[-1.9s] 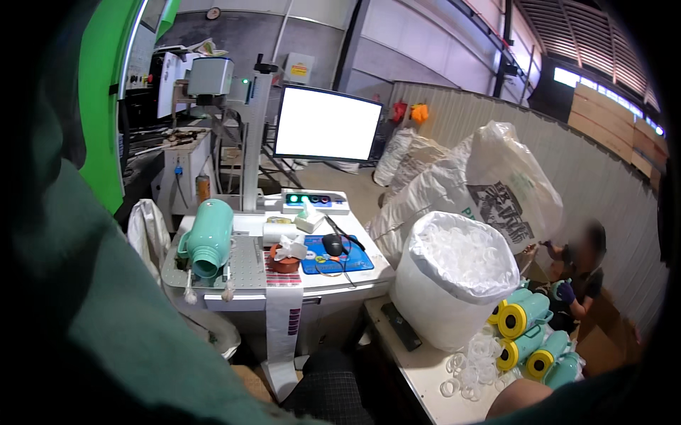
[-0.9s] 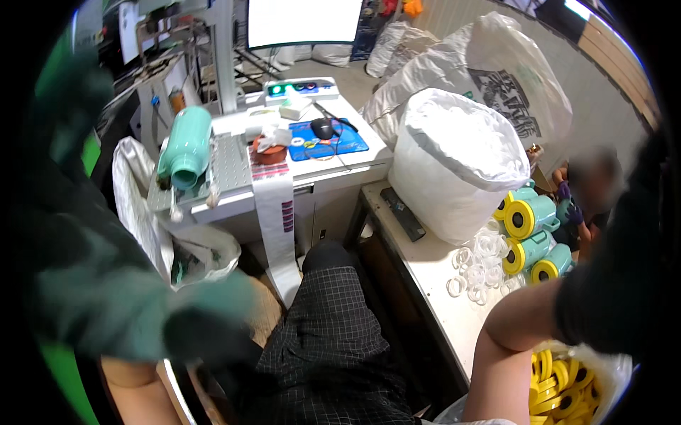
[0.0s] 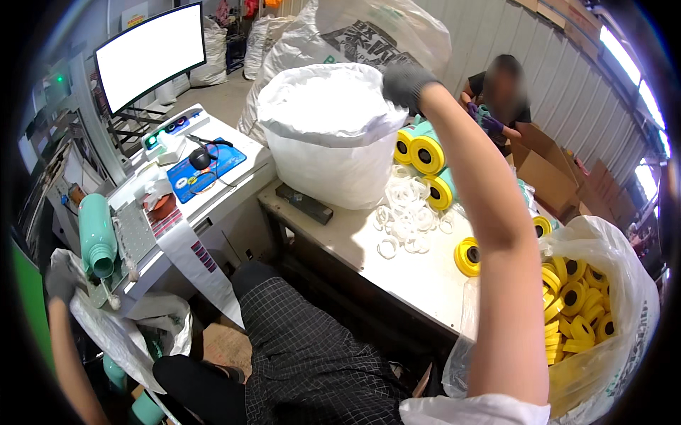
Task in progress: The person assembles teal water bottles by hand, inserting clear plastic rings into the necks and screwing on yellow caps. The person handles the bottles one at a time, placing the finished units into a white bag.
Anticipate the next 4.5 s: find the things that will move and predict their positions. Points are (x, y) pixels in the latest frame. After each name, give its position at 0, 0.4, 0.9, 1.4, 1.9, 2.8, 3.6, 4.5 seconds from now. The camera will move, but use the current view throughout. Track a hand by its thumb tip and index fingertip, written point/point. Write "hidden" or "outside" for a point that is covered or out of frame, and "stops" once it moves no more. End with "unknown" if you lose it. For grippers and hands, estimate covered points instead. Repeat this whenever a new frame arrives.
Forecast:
teal bottle with handle: (147, 409) (147, 409) (147, 409) (140, 406) (131, 402) (266, 380) (270, 388) (257, 376)
left hand: (74, 261)/(70, 245) (196, 367)/(184, 360) (148, 357)/(144, 358) (154, 355)/(149, 356) (119, 344)/(110, 345) (323, 373)/(292, 329) (308, 400)/(286, 356) (271, 367)/(254, 336)
right hand: (390, 95)/(389, 94) (301, 335)/(295, 327) (284, 325)/(290, 317) (297, 324)/(302, 318) (244, 334)/(238, 306) (313, 371)/(307, 360) (202, 326)/(183, 292) (356, 280)/(355, 275)

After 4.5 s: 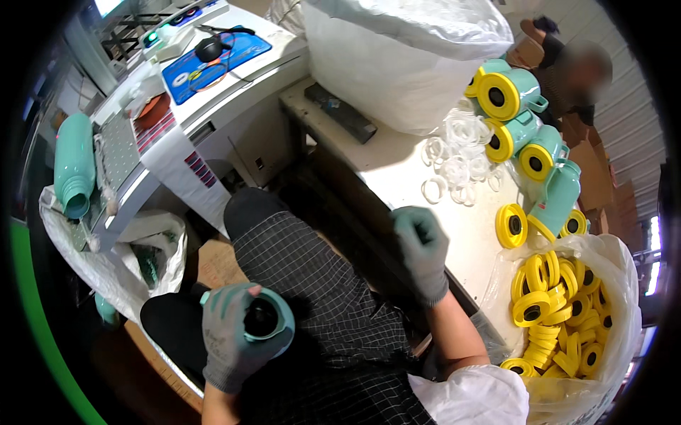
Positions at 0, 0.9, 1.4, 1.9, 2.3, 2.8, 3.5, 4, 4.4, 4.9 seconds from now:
teal bottle with handle: (255, 321) (259, 317) (260, 318) (247, 322) (243, 328) (243, 320) (261, 328) (258, 311) stops
clear plastic ring: hidden (462, 187) (474, 188) (249, 322) (244, 325) hidden hidden hidden hidden hidden
left hand: (275, 325)/(256, 290) (277, 323)/(257, 286) (278, 323)/(256, 286) (272, 341)/(249, 330) (267, 345)/(239, 333) (241, 323)/(228, 310) (256, 286)/(251, 278) (193, 180)/(191, 177) (183, 194)/(160, 184) (194, 168)/(183, 162)
right hand: (399, 222)/(398, 216) (456, 185)/(460, 181) (463, 189)/(472, 182) (250, 296)/(242, 252) (271, 358)/(256, 327) (261, 346)/(249, 322) (273, 330)/(270, 306) (245, 207)/(241, 197) (202, 167)/(197, 159) (204, 171)/(198, 164)

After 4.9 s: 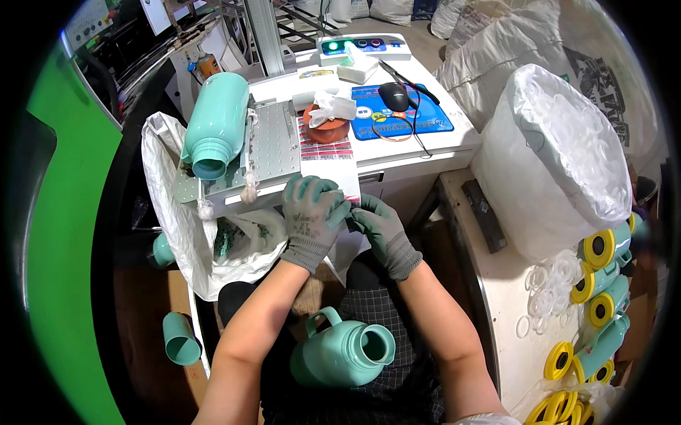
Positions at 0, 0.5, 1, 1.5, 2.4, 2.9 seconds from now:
teal bottle with handle: (217, 123) (217, 123) (217, 123) (217, 123) (217, 118) (213, 343)
teal bottle with handle: (340, 354) (340, 354) (348, 369) (320, 348) (392, 277) (270, 144)
small red and white sticker: (350, 210) (351, 221) (430, 408) (273, 348) (385, 223) (229, 120)
white label backing strip: (338, 197) (341, 203) (328, 210) stops
left hand: (346, 207)/(338, 197) (344, 229)/(339, 220) (407, 417)/(419, 404) (262, 355)/(266, 355) (233, 204)/(220, 166) (251, 376)/(173, 350)
right hand: (352, 213)/(346, 202) (374, 216)/(369, 206) (410, 387)/(412, 354) (372, 394)/(394, 347) (456, 337)/(466, 290) (319, 212)/(339, 154)

